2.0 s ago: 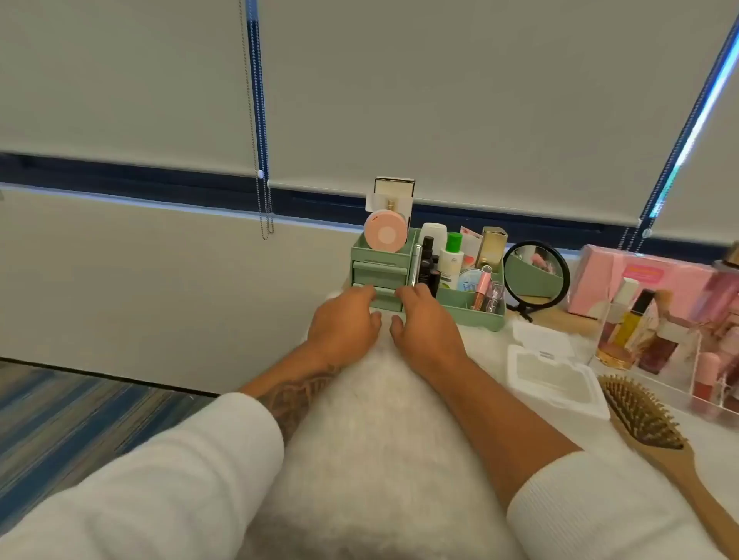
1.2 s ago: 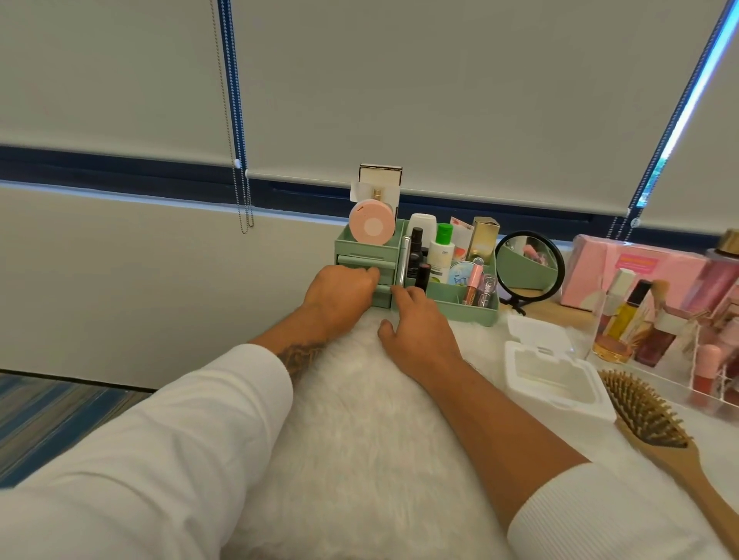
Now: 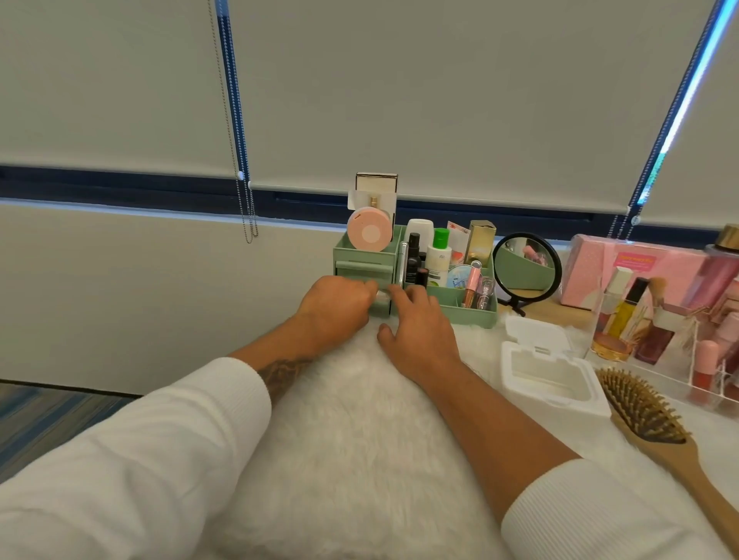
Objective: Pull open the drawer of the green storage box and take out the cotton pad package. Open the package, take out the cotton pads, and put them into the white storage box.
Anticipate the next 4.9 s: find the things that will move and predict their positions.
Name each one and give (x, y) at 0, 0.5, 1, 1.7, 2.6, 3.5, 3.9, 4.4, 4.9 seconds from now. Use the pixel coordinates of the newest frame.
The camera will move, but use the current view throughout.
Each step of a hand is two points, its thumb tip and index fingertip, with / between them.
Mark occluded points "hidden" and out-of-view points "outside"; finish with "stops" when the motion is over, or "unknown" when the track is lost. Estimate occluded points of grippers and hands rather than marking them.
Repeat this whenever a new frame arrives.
green plastic drawer: (379, 300) (372, 312) (373, 316) (367, 314) (341, 341) (345, 334) stops
clear and pink cotton pad package: hidden (370, 301) (370, 303) (370, 295) (352, 302) (428, 378) (421, 398) (407, 392) (403, 390)
left hand: (362, 296)/(364, 290) (364, 306)/(359, 297) (358, 297)/(356, 298) (353, 270)/(353, 281) (334, 266)/(333, 276) (434, 379)/(424, 359) (412, 369)/(420, 339) (386, 362)/(401, 347) (388, 348)/(398, 346)
right hand: (383, 322)/(391, 284) (379, 319)/(380, 310) (370, 315)/(381, 308) (374, 311)/(390, 281) (343, 336)/(369, 287) (445, 367)/(452, 368) (437, 399)/(413, 381) (421, 405)/(408, 352) (412, 381)/(407, 359)

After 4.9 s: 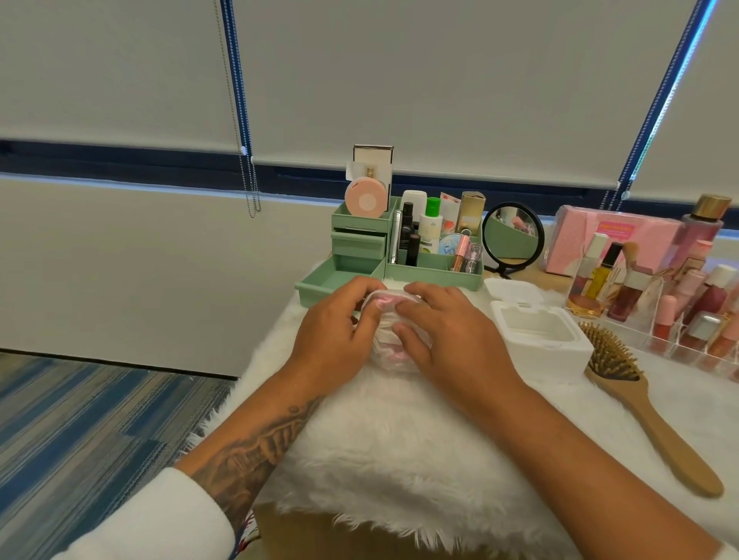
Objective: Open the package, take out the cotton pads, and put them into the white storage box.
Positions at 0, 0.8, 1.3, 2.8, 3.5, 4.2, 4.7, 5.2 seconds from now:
clear and pink cotton pad package: (390, 331) (397, 328) (403, 320) (420, 302) (420, 302) (420, 302) (421, 304) (407, 363)
white lidded storage box: (540, 335) (540, 335) (540, 335) (513, 376) (500, 378) (494, 373) (497, 365) (498, 366)
white cotton pad: hidden (401, 318) (417, 302) (519, 319) (501, 353) hidden hidden hidden
left hand: (378, 296)/(387, 294) (388, 313)/(402, 297) (400, 320)/(398, 294) (488, 394)/(492, 361) (481, 396)/(486, 363) (479, 396)/(484, 363) (424, 319)/(422, 308) (396, 338)/(399, 348)
right hand: (399, 325)/(395, 307) (414, 309)/(414, 307) (433, 294)/(431, 284) (521, 321)/(522, 295) (511, 346)/(496, 343) (497, 397)/(516, 390) (503, 399)/(503, 379) (477, 373)/(478, 352)

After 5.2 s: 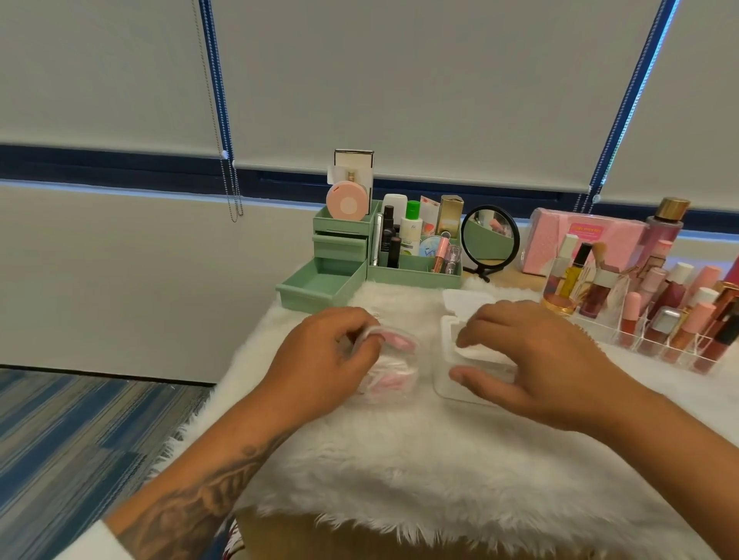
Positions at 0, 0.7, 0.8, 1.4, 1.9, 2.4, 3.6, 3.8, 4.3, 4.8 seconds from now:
clear and pink cotton pad package: (387, 361) (370, 362) (370, 362) (378, 357) (387, 360) (394, 359) (359, 323) stops
white lidded storage box: (471, 360) (502, 353) (502, 353) (502, 353) (502, 353) (502, 353) (477, 362) (477, 362) (487, 371) (488, 372)
white cotton pad: hidden hidden hidden (383, 343) (392, 343) (484, 312) hidden hidden hidden hidden
left hand: (376, 337)/(379, 347) (361, 328)/(384, 323) (362, 327)/(384, 322) (360, 336)/(388, 321) (382, 356)/(381, 342) (424, 345)/(403, 307) (464, 384)/(455, 314) (464, 380)/(459, 319) (471, 398)/(466, 364) (474, 397)/(465, 372)
right hand: (452, 368)/(455, 349) (378, 371)/(372, 347) (375, 364)/(372, 347) (400, 339)/(398, 333) (402, 338)/(400, 326) (491, 290)/(488, 280) (462, 362)/(455, 367) (456, 372)/(454, 353) (463, 378)/(496, 384) (465, 378)/(486, 381)

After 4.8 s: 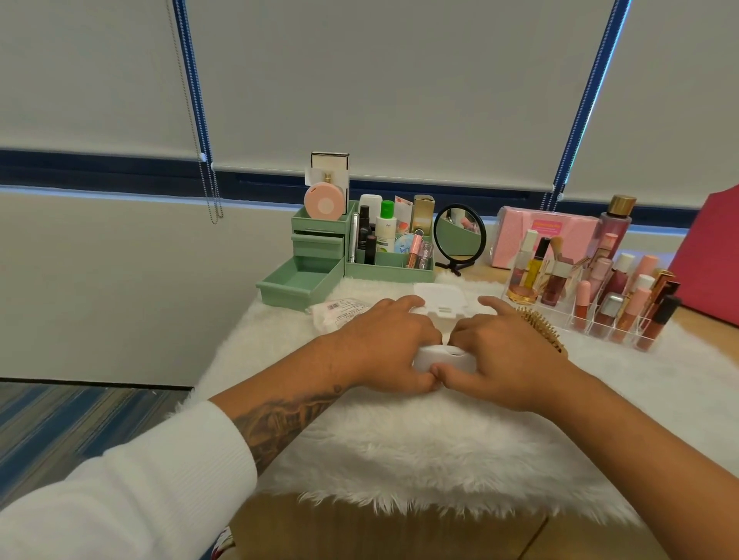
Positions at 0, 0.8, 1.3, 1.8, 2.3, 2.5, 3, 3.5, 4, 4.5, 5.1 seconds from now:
clear and pink cotton pad package: (336, 313) (357, 352) (350, 351) (347, 352) (358, 346) (355, 338) (372, 359) stops
white lidded storage box: (446, 349) (454, 326) (454, 326) (454, 326) (454, 326) (454, 326) (454, 326) (454, 326) (454, 326) (460, 355) (458, 354)
white cotton pad: hidden hidden hidden hidden (371, 318) (375, 296) (391, 300) (400, 306) (417, 307) (466, 306) (453, 331)
left hand: (441, 377)/(434, 356) (350, 333)/(363, 327) (337, 322)/(352, 315) (339, 324)/(354, 314) (347, 338)/(356, 315) (368, 341)/(356, 291) (385, 293)/(390, 295) (404, 306)/(412, 292) (416, 297)/(426, 289) (457, 353)/(442, 333) (452, 369)/(433, 345)
right hand: (431, 359)/(452, 363) (373, 347)/(363, 346) (359, 357)/(355, 334) (353, 332)/(349, 331) (390, 306)/(386, 310) (397, 287)/(387, 289) (394, 303)/(411, 280) (410, 297)/(417, 303) (423, 298)/(420, 278) (470, 287)/(460, 274) (450, 327)/(443, 322)

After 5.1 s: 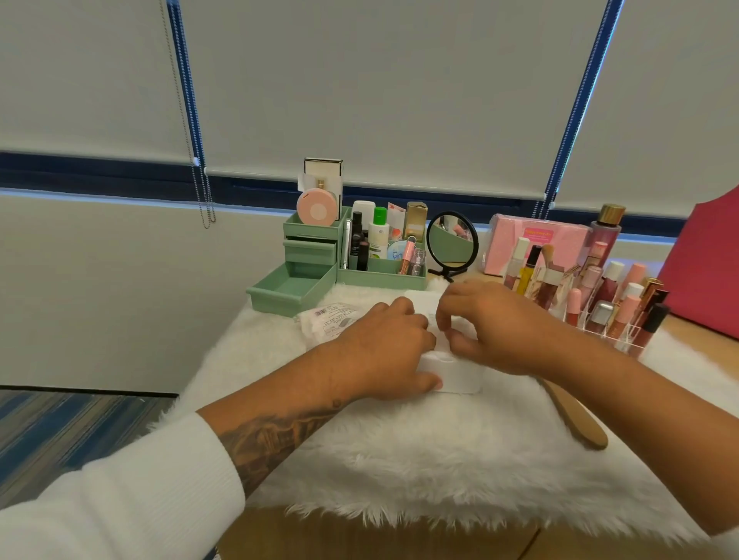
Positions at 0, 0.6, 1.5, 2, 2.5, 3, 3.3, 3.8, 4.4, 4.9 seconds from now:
clear and pink cotton pad package: (328, 322) (328, 322) (355, 354) (346, 357) (346, 354) (329, 323) stops
white lidded storage box: (448, 363) (447, 360) (426, 360) stops
white cotton pad: hidden hidden hidden hidden hidden (385, 313) (397, 308) (436, 319) (420, 347) hidden
left hand: (443, 377)/(424, 353) (434, 382)/(419, 353) (343, 338)/(351, 335) (336, 362)/(355, 315) (337, 360)/(355, 322) (375, 331)/(358, 269) (384, 295)/(399, 265) (409, 357)/(412, 339) (409, 360)/(409, 343) (403, 362)/(407, 344)
right hand: (442, 335)/(435, 330) (437, 382)/(443, 361) (375, 360)/(371, 358) (350, 376)/(339, 336) (367, 350)/(354, 340) (402, 302)/(394, 273) (410, 292)/(408, 264) (447, 306)/(438, 296) (428, 340)/(419, 338) (399, 365)/(439, 370)

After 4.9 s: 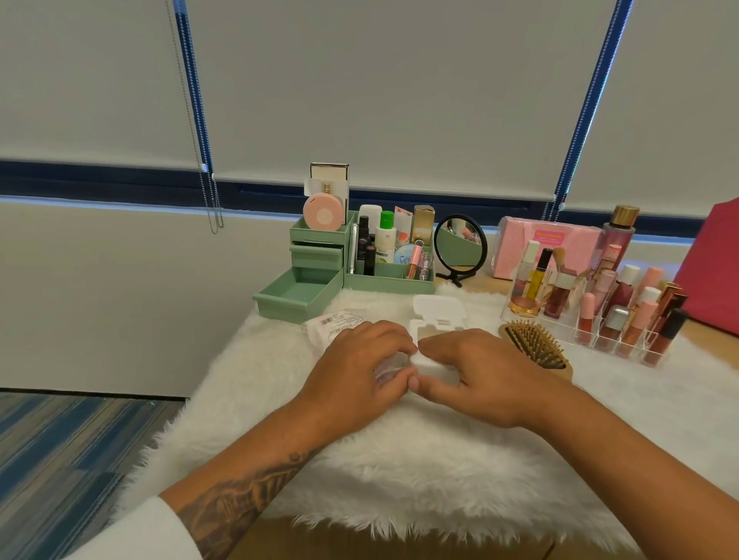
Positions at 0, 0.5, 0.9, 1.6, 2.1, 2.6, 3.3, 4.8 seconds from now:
clear and pink cotton pad package: (335, 330) (374, 360) (361, 364) (351, 364) (347, 364) (362, 359) (357, 371) (360, 384)
white cotton pad: hidden hidden hidden hidden hidden (369, 338) (362, 335) (457, 338)
left hand: (411, 371)/(415, 351) (399, 377)/(403, 333) (365, 350)/(374, 339) (337, 337)/(357, 331) (336, 336)/(358, 335) (352, 357)/(367, 332) (360, 344)/(367, 326) (411, 320)/(426, 324)
right hand: (407, 374)/(447, 379) (414, 372)/(423, 361) (376, 373)/(369, 369) (361, 375)/(356, 361) (353, 358)/(345, 351) (382, 321)/(376, 321) (361, 343)/(360, 329) (462, 317)/(453, 307)

